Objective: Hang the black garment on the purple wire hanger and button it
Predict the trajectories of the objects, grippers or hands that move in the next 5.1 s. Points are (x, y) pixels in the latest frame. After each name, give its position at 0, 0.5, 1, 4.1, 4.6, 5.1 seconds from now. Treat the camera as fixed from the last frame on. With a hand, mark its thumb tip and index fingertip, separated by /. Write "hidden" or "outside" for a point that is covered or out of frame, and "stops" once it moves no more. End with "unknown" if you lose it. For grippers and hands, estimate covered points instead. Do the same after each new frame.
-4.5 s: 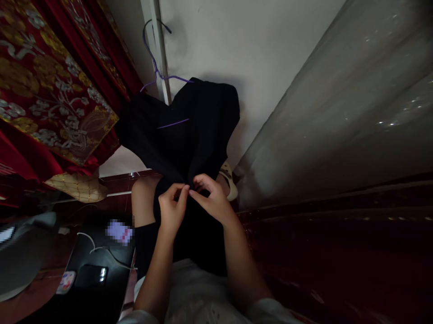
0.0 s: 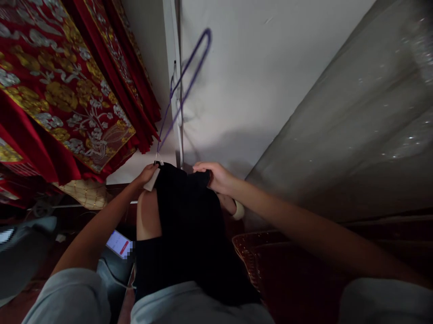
black garment: (189, 216) (189, 218) (187, 220) (225, 185) (221, 188) (188, 195)
right hand: (193, 167)/(205, 170) (188, 170)/(199, 172) (173, 184)/(181, 187) unknown

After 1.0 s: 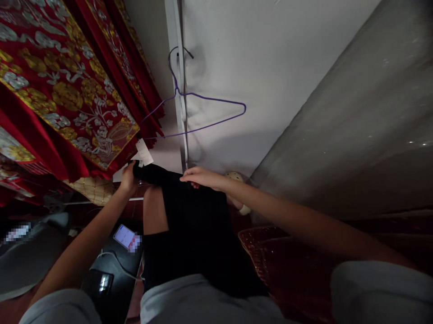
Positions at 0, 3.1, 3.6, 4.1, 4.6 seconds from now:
black garment: (193, 216) (231, 180) (227, 184) (193, 192) (195, 185)
left hand: (138, 161)/(143, 165) (173, 181)/(181, 179) (168, 190)/(168, 191) (146, 180)/(143, 182) (142, 139)/(150, 138)

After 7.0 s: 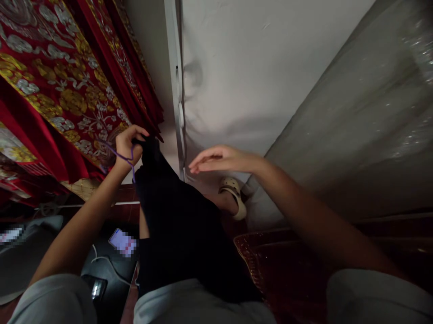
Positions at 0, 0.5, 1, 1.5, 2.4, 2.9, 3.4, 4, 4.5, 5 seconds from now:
black garment: (176, 216) (165, 229) (170, 165) (174, 180) (187, 171) (187, 170) (183, 177) (191, 181) (193, 180) (178, 179)
purple wire hanger: (129, 160) (156, 160) (180, 87) (190, 108) stops
left hand: (144, 140)/(149, 135) (179, 163)/(178, 144) (145, 170)/(144, 168) unknown
right hand: (201, 170)/(191, 167) (195, 166)/(193, 150) (218, 138)/(230, 104) (191, 200)/(197, 184) (189, 209)/(196, 212) (193, 204)/(191, 204) (200, 137)/(198, 141) (202, 119)/(198, 122) (195, 120)/(199, 133) (191, 169)/(194, 174)

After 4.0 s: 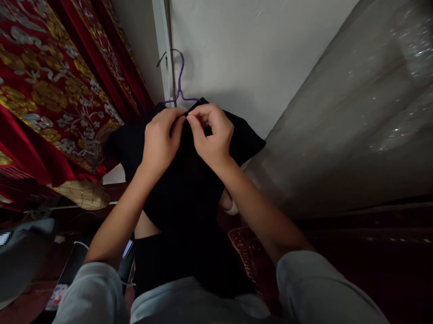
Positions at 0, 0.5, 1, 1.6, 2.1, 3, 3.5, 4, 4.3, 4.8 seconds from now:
black garment: (184, 180) (186, 180) (171, 178) (185, 196) (186, 192) (194, 170) (193, 166) (190, 164) stops
purple wire hanger: (180, 95) (180, 95) (180, 95) (180, 95) (180, 95) (186, 95) (178, 96) (176, 97) (176, 97) (189, 64)
left hand: (190, 117)/(188, 117) (193, 121)/(186, 128) (114, 138)/(117, 146) (174, 157)/(181, 150) (153, 190)/(149, 194) (147, 130)/(160, 128) (153, 112)/(155, 117) (118, 136)/(127, 133) (119, 139)/(120, 132) (136, 113)/(144, 110)
right hand: (193, 115)/(190, 117) (186, 116)/(191, 130) (185, 167)/(188, 172) (169, 172)/(168, 169) (185, 142)/(183, 143) (240, 120)/(247, 97) unknown

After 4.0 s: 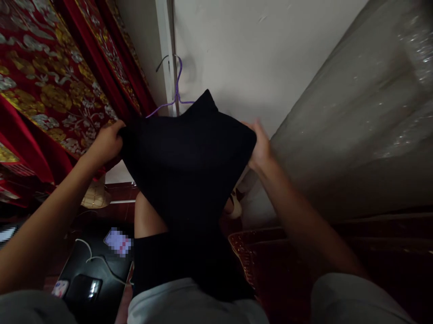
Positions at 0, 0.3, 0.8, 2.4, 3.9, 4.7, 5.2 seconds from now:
black garment: (189, 167) (188, 166) (188, 166) (180, 171) (186, 169) (182, 174) (186, 182)
purple wire hanger: (177, 101) (177, 101) (188, 70) (164, 75) (168, 102) stops
left hand: (119, 138)/(129, 134) (121, 140)/(122, 133) (136, 116)/(144, 113) (162, 170)/(167, 149) (192, 209)/(193, 207) (183, 179)/(179, 167) (201, 115)/(194, 114)
right hand: (252, 115)/(225, 128) (244, 121)/(251, 140) (264, 138)/(248, 156) (264, 100)/(238, 112) (198, 202)/(195, 205) (184, 115)/(188, 127) (206, 109)/(203, 122)

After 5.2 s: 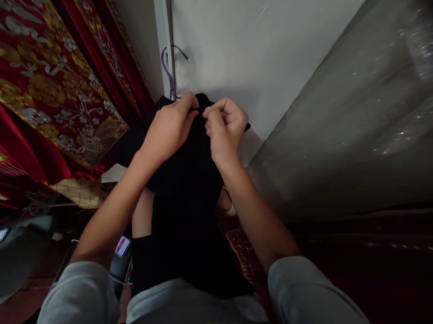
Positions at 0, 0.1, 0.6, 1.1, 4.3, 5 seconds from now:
black garment: (186, 180) (184, 180) (178, 180) (184, 206) (191, 158) (179, 204)
purple wire hanger: (171, 88) (171, 88) (171, 88) (171, 88) (132, 91) (142, 170)
left hand: (202, 110)/(195, 109) (201, 114)/(196, 113) (101, 138)/(109, 147) (160, 167)/(162, 169) (135, 114)/(136, 117) (166, 148)/(168, 134)
right hand: (207, 104)/(203, 118) (199, 111)/(200, 124) (194, 161)/(198, 166) (172, 188)/(171, 172) unknown

